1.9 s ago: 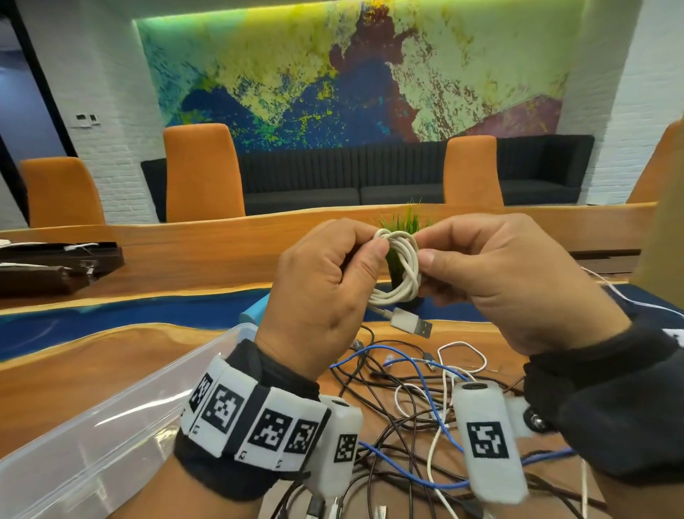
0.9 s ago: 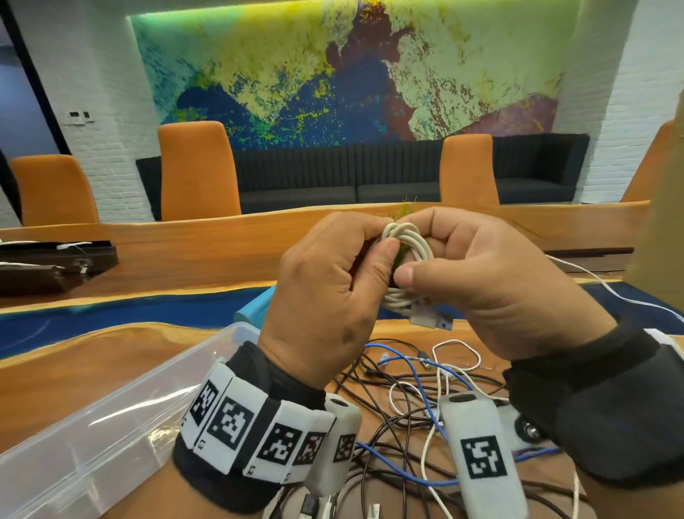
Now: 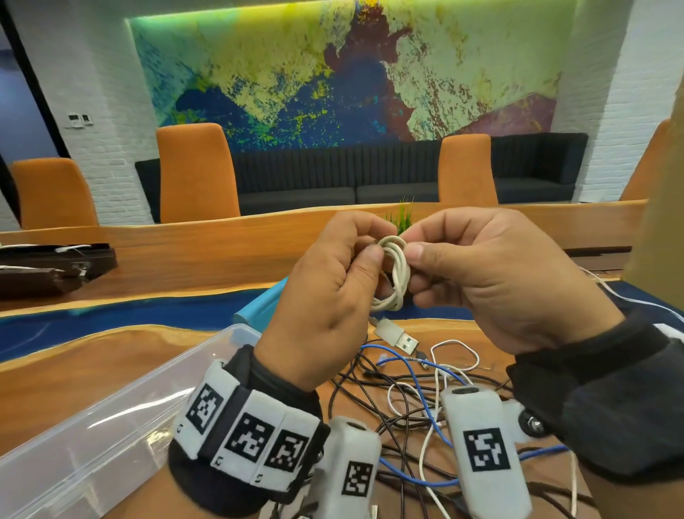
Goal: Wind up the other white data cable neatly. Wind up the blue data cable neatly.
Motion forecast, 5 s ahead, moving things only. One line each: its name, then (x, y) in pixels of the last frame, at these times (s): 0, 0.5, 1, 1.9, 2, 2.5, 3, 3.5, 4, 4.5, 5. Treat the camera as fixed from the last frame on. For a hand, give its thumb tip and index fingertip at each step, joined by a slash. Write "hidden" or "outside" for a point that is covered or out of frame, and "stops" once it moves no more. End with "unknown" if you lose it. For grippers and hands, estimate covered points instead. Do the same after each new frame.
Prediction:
white USB data cable: (392, 275) (386, 275) (400, 282) (387, 300) (388, 298) (354, 301) (397, 296) (409, 314) (644, 314) outside outside
blue network data cable: (421, 396) (421, 396) (421, 396) (421, 396) (421, 396) (421, 396) (421, 396) (421, 396) (421, 396) (421, 396) (454, 503)
left hand: (380, 246)/(399, 236) (396, 309)/(400, 240) (415, 274)/(409, 246) (371, 241)/(381, 260) (378, 247)/(380, 261) (366, 252)/(353, 262) (382, 270)/(378, 254) (395, 275)/(392, 266) (469, 338)/(445, 303) (356, 373)/(363, 374) (311, 444)/(320, 439)
right hand: (404, 252)/(398, 254) (405, 253)/(396, 254) (421, 262)/(411, 268) (384, 286)/(389, 301) (381, 283)/(386, 297) (364, 280)/(362, 232) (389, 265)/(379, 265) (402, 280)/(389, 258) (600, 284)/(606, 281) (620, 384)/(611, 380) (456, 474)/(458, 451)

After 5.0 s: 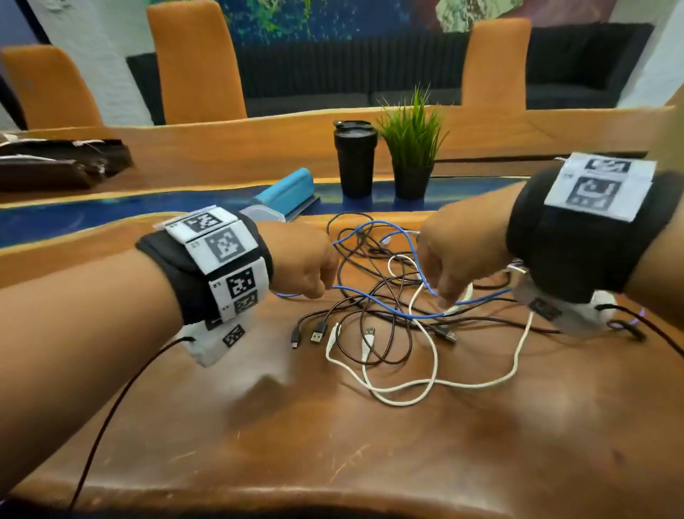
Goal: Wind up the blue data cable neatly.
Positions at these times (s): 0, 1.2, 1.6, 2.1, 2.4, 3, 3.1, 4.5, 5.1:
blue network data cable: (427, 291) (484, 38) outside hidden outside hidden hidden hidden hidden
left hand: (322, 284)/(329, 284) (368, 284)/(375, 268) (384, 220)/(395, 219) (431, 177)/(428, 203) outside/(213, 3) outside outside unknown
right hand: (435, 301)/(439, 290) (488, 39)/(477, 42) outside unknown

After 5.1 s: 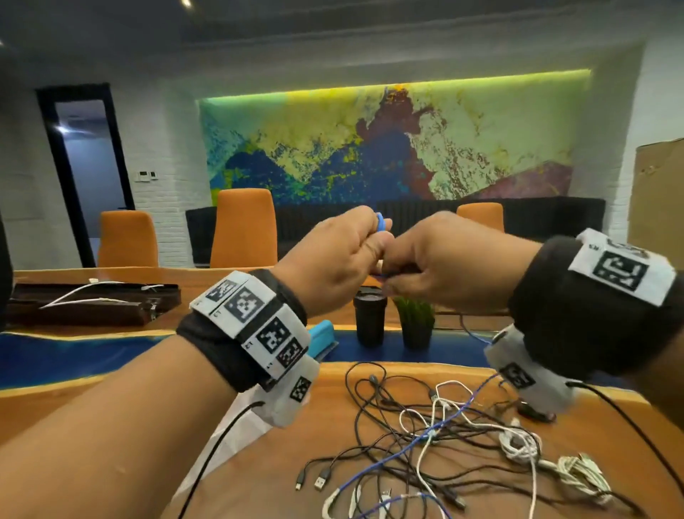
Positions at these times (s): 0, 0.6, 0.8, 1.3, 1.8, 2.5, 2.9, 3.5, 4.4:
blue network data cable: (381, 230) (358, 221) (377, 204) (367, 223) (366, 245) (351, 215) (367, 263) (381, 263) (339, 208)
left hand: (387, 233)/(373, 249) (348, 174)/(369, 193) (384, 206)/(366, 224) (361, 207)/(375, 233) (367, 237)/(358, 257) (358, 189)/(362, 202) (368, 235)/(381, 268) (364, 211)/(372, 252) (313, 182)/(321, 186)
right hand: (379, 289)/(387, 295) (374, 262)/(365, 270) (371, 265)/(376, 276) (391, 185)/(395, 197) (374, 272)/(385, 289) (365, 304)/(363, 314) (389, 225)/(389, 230) (376, 237)/(368, 246) (415, 265)/(399, 263)

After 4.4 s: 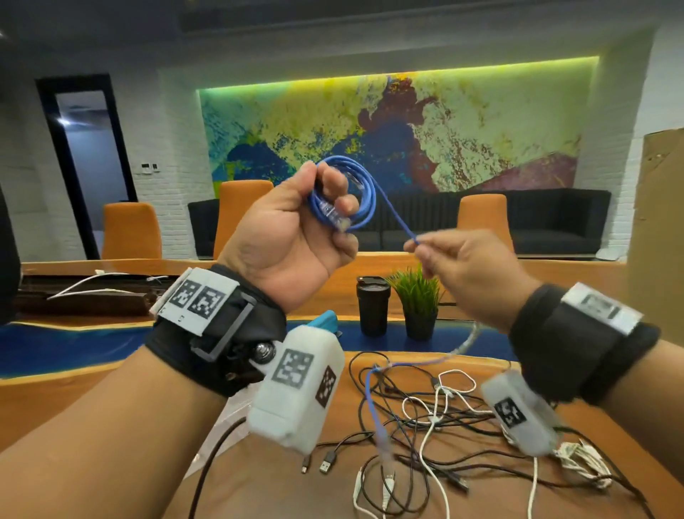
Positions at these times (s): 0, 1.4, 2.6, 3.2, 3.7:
blue network data cable: (344, 193) (405, 281) (346, 267) (369, 277) (373, 280)
left hand: (319, 167)/(327, 170) (396, 268)/(399, 276) (327, 261)/(340, 263) (348, 272)/(362, 276) (355, 268)/(370, 275)
right hand: (419, 250)/(403, 249) (407, 262)/(394, 261) (407, 281)/(412, 301) (404, 250)/(403, 242) (376, 289)/(369, 291)

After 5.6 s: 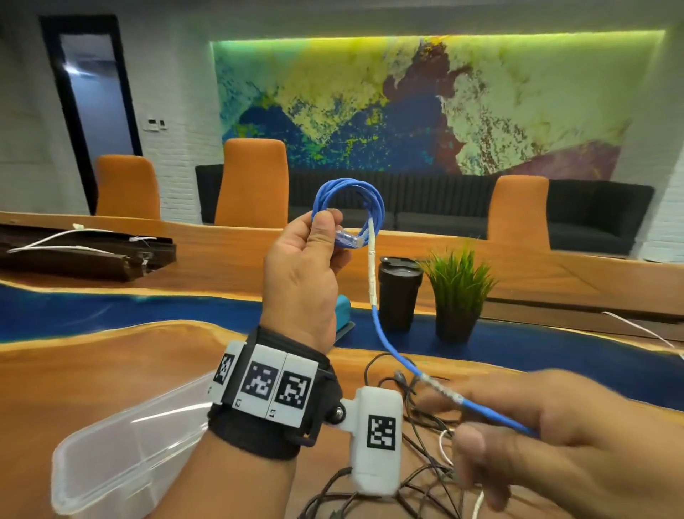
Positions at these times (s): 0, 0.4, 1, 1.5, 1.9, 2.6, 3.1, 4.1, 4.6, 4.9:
blue network data cable: (348, 212) (374, 214) (416, 205) (452, 230) (470, 221) (451, 246) (438, 251) (477, 276) (450, 267) (434, 267)
left hand: (324, 213)/(344, 213) (349, 218)/(364, 213) (384, 216)/(406, 215) (414, 234)/(441, 242) (424, 237)/(452, 237) (429, 248)/(439, 247) (423, 248)/(429, 237) (437, 253)/(464, 248) (422, 247)/(437, 262) (406, 255)/(416, 264)

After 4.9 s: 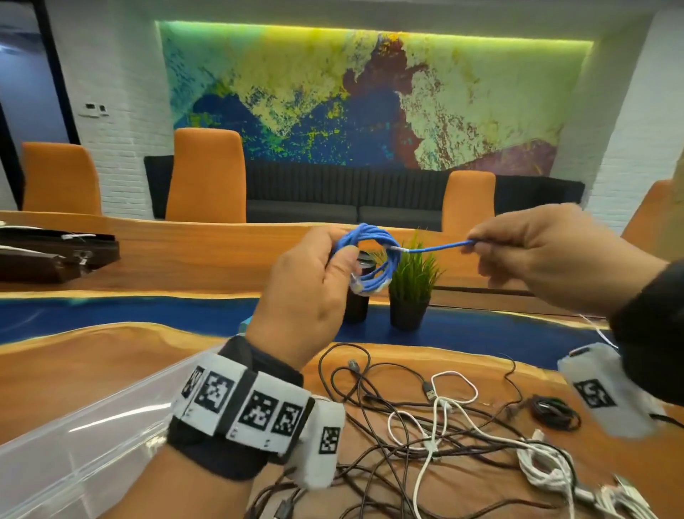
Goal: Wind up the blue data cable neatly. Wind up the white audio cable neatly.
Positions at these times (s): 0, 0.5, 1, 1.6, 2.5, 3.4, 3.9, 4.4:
blue network data cable: (368, 258) (393, 256) (418, 269) (389, 250) (490, 287) (624, 495) stops
white audio cable: (431, 447) (431, 447) (431, 447) (431, 447) (431, 447) (431, 447) outside outside
left hand: (346, 247)/(356, 256) (370, 256)/(385, 254) (395, 259)/(413, 250) (361, 239)/(372, 243) (436, 291)/(440, 283) (415, 453)/(416, 449) outside (351, 508)/(343, 516)
right hand: (476, 245)/(460, 255) (440, 271)/(437, 283) (417, 274)/(395, 268) (406, 297)/(389, 242) (497, 281)/(486, 286) (603, 418)/(603, 426) outside outside

